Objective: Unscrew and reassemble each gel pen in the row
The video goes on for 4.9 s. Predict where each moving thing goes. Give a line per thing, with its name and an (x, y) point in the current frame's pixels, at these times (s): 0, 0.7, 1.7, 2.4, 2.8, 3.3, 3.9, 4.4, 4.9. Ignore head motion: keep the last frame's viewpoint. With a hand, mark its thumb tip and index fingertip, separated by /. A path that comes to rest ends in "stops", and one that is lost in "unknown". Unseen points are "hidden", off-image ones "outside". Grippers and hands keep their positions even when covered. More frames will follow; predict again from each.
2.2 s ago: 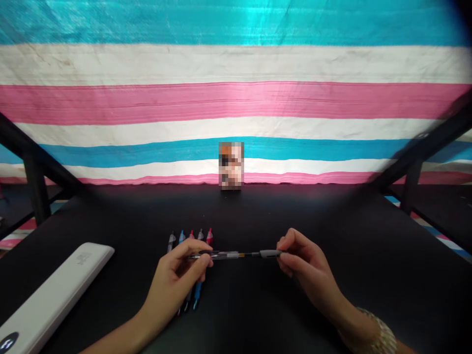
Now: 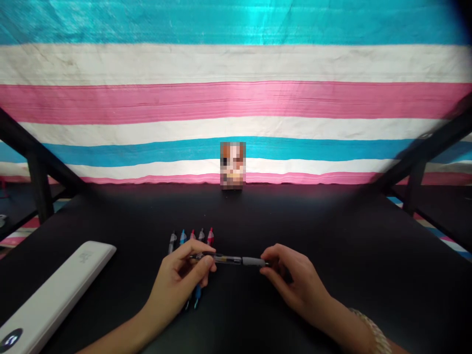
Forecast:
gray-grip gel pen: (232, 260) (234, 266) (213, 263) (209, 277) (210, 277) (210, 274) (216, 261) (213, 264) (214, 265)
blue gel pen: (183, 240) (183, 240) (183, 240) (183, 240) (183, 240) (183, 240) (183, 240) (183, 240) (183, 272)
pink gel pen: (192, 236) (192, 236) (192, 236) (192, 236) (192, 236) (192, 236) (192, 236) (192, 236) (190, 271)
gray-grip gel pen: (201, 237) (201, 237) (201, 237) (201, 237) (201, 237) (201, 237) (201, 237) (201, 237) (197, 270)
left hand: (212, 255)/(215, 255) (214, 257)/(218, 254) (208, 239)/(210, 228) (209, 245)/(208, 230) (211, 246)/(209, 229) (210, 242)/(209, 227) (225, 234)/(228, 221) (206, 254)/(217, 235) (205, 316)/(227, 266)
right hand: (263, 266)/(263, 267) (264, 272)/(279, 294) (264, 267)/(254, 270) (263, 266)/(254, 268) (262, 266)/(254, 268) (263, 261)/(256, 265) (264, 259)/(258, 264) (264, 261)/(258, 265) (262, 259)/(256, 261)

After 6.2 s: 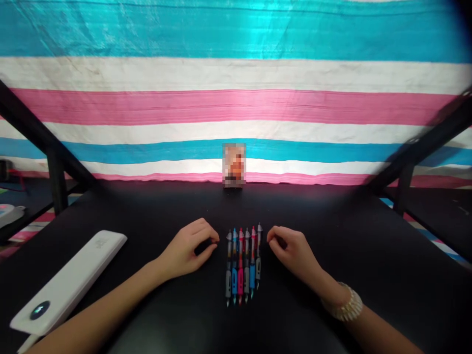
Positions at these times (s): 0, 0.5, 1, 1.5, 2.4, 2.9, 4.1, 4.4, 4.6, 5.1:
gray-grip gel pen: (229, 266) (229, 266) (229, 266) (229, 266) (229, 266) (229, 266) (228, 244) (230, 247) (232, 252) (233, 251)
left hand: (213, 243)/(217, 246) (223, 265)/(228, 260) (215, 244)/(222, 244) (216, 245)/(223, 246) (214, 250)/(229, 250) (216, 250)/(230, 251) (211, 242)/(223, 238) (216, 246)/(227, 240) (221, 252)/(229, 243) (216, 253)/(225, 248)
right hand: (273, 241)/(270, 247) (267, 253)/(267, 260) (267, 241)/(268, 250) (274, 243)/(272, 252) (280, 234)/(271, 238) (279, 232)/(271, 239) (267, 241)/(262, 244) (265, 247)/(255, 250) (257, 253)/(254, 262) (260, 248)/(256, 254)

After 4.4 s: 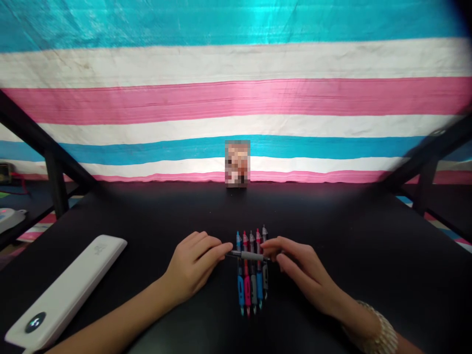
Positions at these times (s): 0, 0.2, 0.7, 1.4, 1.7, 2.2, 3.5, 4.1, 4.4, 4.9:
left hand: (220, 252)/(232, 245) (225, 259)/(234, 250) (221, 260)/(230, 255) (213, 244)/(222, 241) (209, 245)/(221, 243) (215, 250)/(225, 244) (220, 250)/(227, 254) (220, 246)/(229, 244) stops
right hand: (275, 255)/(264, 257) (266, 261)/(262, 270) (269, 255)/(264, 261) (271, 248)/(275, 269) (270, 250)/(271, 269) (273, 248)/(282, 275) (267, 252)/(263, 257) (269, 248)/(272, 265) (270, 245)/(275, 266) (267, 249)/(270, 259)

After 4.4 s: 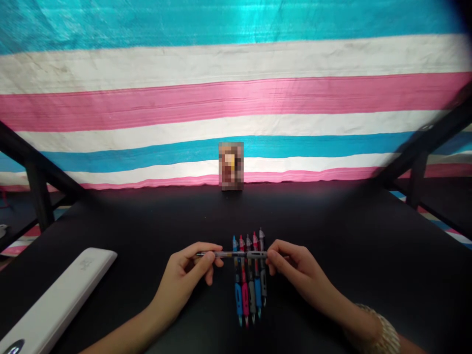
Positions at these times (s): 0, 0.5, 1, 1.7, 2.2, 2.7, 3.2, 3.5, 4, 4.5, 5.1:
left hand: (214, 250)/(221, 250) (214, 252)/(222, 250) (215, 252)/(222, 252) (211, 248)/(212, 253) (204, 241)/(202, 250) (205, 242)/(202, 250) (215, 254)/(211, 262) (221, 260)/(215, 263) (214, 250)/(209, 260) (213, 250)/(208, 261) (216, 257)/(213, 260)
right hand: (267, 250)/(272, 271) (264, 254)/(267, 265) (263, 254)/(268, 269) (271, 257)/(279, 258) (287, 251)/(293, 252) (287, 252)/(293, 253) (272, 265)/(271, 264) (273, 258)/(272, 270) (271, 256)/(268, 260) (268, 259)/(265, 256) (271, 259)/(284, 282)

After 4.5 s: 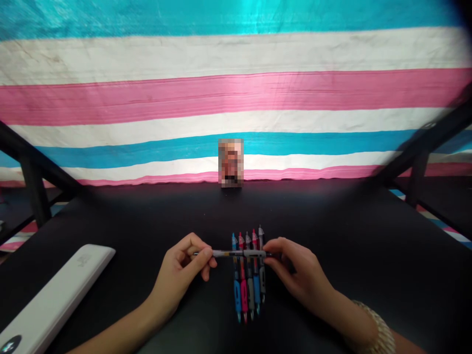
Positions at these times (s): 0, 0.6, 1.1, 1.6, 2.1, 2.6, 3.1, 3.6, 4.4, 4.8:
gray-grip gel pen: (230, 253) (232, 258) (227, 259) (202, 272) (203, 274) (198, 270) (181, 263) (159, 270) (170, 248) (170, 248)
blue gel pen: (236, 276) (236, 276) (236, 276) (236, 276) (236, 276) (236, 276) (236, 276) (236, 276) (234, 275) (226, 275)
left hand: (212, 247)/(207, 258) (215, 254)/(212, 257) (209, 248)/(205, 244) (203, 235)/(199, 221) (204, 235)/(199, 228) (203, 235)/(200, 224) (195, 228)/(190, 221) (184, 237)/(185, 226) (230, 283)/(245, 276) (221, 276)/(234, 271)
right hand: (267, 256)/(264, 254) (270, 256)/(283, 280) (261, 275)/(260, 285) (265, 273)/(254, 272) (263, 271)/(253, 272) (264, 270)/(254, 271) (264, 273)/(254, 273) (264, 277)/(253, 273) (268, 265)/(259, 266) (258, 284)/(253, 277)

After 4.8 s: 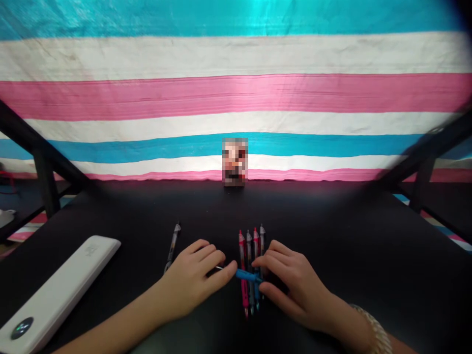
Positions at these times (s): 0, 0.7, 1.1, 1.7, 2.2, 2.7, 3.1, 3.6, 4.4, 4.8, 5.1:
blue gel pen: (227, 270) (227, 282) (237, 257) (237, 256) (235, 256) (235, 256) (237, 256) (241, 253) (240, 250) (240, 255) (231, 258)
left hand: (223, 270)/(235, 267) (233, 282)/(239, 291) (212, 256)/(222, 252) (211, 251)/(220, 253) (210, 250)/(219, 252) (210, 249)/(219, 251) (207, 248)/(216, 252) (205, 243)/(213, 250) (203, 243)/(210, 250) (208, 246)/(215, 254) (212, 246)/(218, 252)
right hand: (259, 279)/(254, 273) (262, 278)/(255, 280) (269, 258)/(268, 270) (265, 257)/(264, 265) (265, 256)/(267, 266) (265, 254)/(266, 266) (263, 256)/(266, 260) (290, 254)/(295, 252) (294, 251)/(299, 250) (286, 256)/(292, 255) (270, 268)/(266, 268)

